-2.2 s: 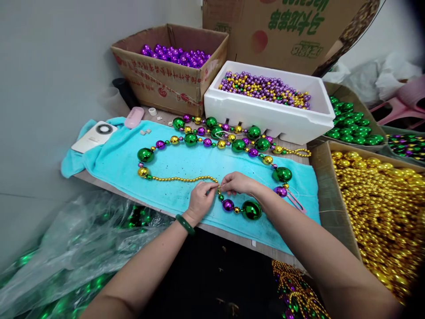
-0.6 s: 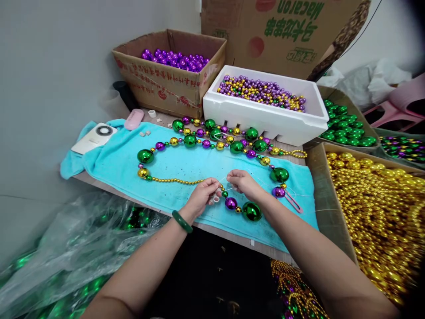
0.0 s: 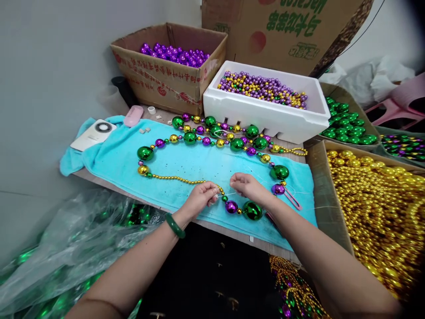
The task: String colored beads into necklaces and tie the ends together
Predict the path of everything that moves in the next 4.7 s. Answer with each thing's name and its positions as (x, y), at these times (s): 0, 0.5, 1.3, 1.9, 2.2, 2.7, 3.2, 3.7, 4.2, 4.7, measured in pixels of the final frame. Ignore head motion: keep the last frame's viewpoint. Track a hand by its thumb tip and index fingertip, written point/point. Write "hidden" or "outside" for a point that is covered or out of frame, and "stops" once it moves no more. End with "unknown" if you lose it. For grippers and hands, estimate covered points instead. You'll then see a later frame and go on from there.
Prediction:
green, purple and gold bead necklace: (231, 206) (252, 190) (262, 187) (257, 184) (260, 191) (251, 196) (251, 198) (248, 197) (254, 205) (254, 211)
pink thread snips: (292, 198) (292, 198) (292, 198) (292, 198) (292, 198) (292, 198) (294, 194) (324, 201) (278, 205) (268, 200)
left hand: (219, 189)/(219, 193) (242, 174)/(246, 173) (265, 174)/(261, 176) (253, 169)/(259, 171) (260, 179)/(261, 179) (254, 186)/(249, 187) (251, 186)/(245, 186) (247, 181)/(242, 183) (255, 184)/(250, 187) (259, 189)/(255, 192)
right hand: (229, 184)/(230, 184) (246, 163)/(243, 169) (259, 191)/(256, 175) (263, 188)/(249, 182) (276, 176)/(274, 179) (294, 201)/(295, 204) (296, 195)/(295, 194) (321, 204)/(321, 203) (268, 208)/(262, 199) (259, 203)/(249, 197)

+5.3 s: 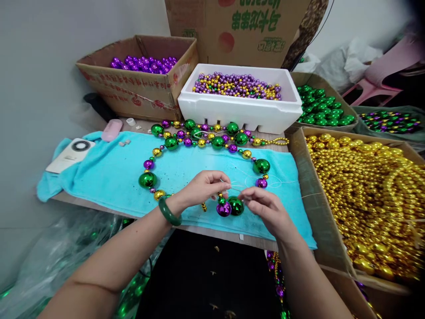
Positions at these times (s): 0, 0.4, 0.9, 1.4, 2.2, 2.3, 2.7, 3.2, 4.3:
green, purple and gold bead necklace: (224, 208) (226, 213) (230, 208) (228, 201) (231, 204) (231, 203) (233, 204) (234, 201) (236, 199)
pink thread snips: (247, 198) (267, 195) (290, 209) (285, 208) stops
pink-red lighter: (265, 217) (265, 217) (265, 217) (263, 216) (246, 187) (245, 187) (244, 180) (245, 179) (240, 182)
left hand: (232, 186)/(230, 190) (238, 192)/(237, 197) (231, 194)/(236, 181) (228, 188)/(230, 176) (231, 193)/(235, 180) (230, 192)/(235, 180) (236, 199)/(231, 177) (234, 193)/(229, 182) (236, 190)/(230, 179)
right hand: (242, 202)/(238, 194) (249, 197)/(251, 202) (290, 209)/(291, 202) (262, 216)/(264, 216) (232, 191)/(233, 192) (232, 189)/(233, 192) (232, 185)/(234, 189) (240, 179)/(239, 182) (238, 175)/(240, 190)

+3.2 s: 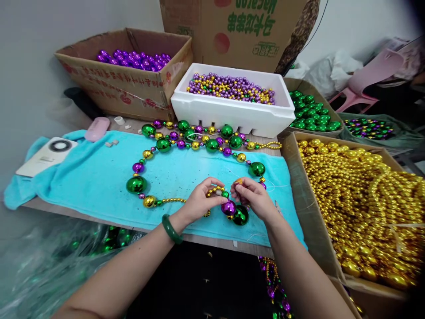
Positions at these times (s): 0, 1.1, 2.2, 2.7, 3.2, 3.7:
pink-red lighter: (240, 185) (235, 188) (237, 190) (256, 203) (278, 219) (278, 219)
left hand: (229, 200)/(224, 188) (230, 198)/(224, 185) (232, 204)/(226, 189) (224, 200)/(218, 190) (219, 203)/(221, 202) (216, 204)/(215, 198)
right hand: (235, 186)/(234, 188) (232, 181)/(235, 196) (232, 184)/(235, 199) (264, 196)/(267, 192) (224, 208)/(222, 202) (219, 208)/(220, 201)

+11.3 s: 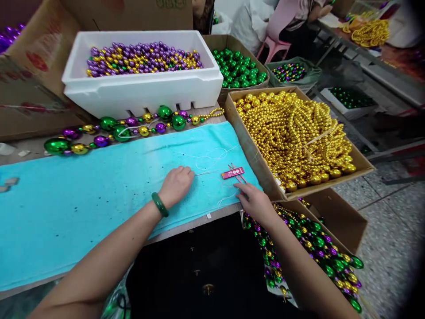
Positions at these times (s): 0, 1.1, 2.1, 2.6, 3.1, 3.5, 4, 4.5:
length of thin white thread: (207, 173) (207, 175) (209, 175) (201, 174) (207, 175) (195, 165) (178, 170) (174, 164)
left hand: (190, 178)/(190, 180) (189, 180)/(192, 181) (189, 180)/(192, 181) (190, 182)/(193, 180) (192, 179)/(195, 180) (175, 176)/(182, 169) (156, 176)/(165, 170) (148, 176)/(155, 174)
right hand: (239, 194)/(234, 186) (235, 195)/(231, 196) (230, 197)/(228, 198) (418, 185)/(412, 179) unknown

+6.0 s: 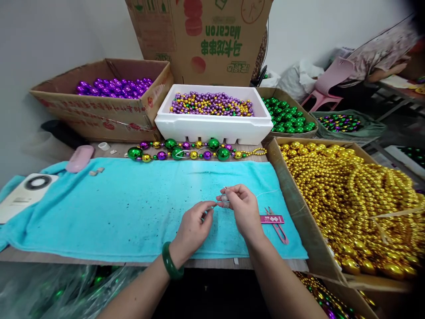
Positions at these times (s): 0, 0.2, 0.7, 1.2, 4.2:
length of thin white thread: (219, 202) (219, 202) (211, 178) (218, 174) hidden
left hand: (213, 211)/(219, 204) (211, 211)/(218, 203) (193, 188)/(199, 185) (201, 180)/(204, 180) (167, 169)/(171, 162)
right hand: (225, 189)/(227, 192) (225, 188)/(226, 191) (327, 138)/(332, 141) (325, 173)/(322, 167) (226, 194)/(226, 183)

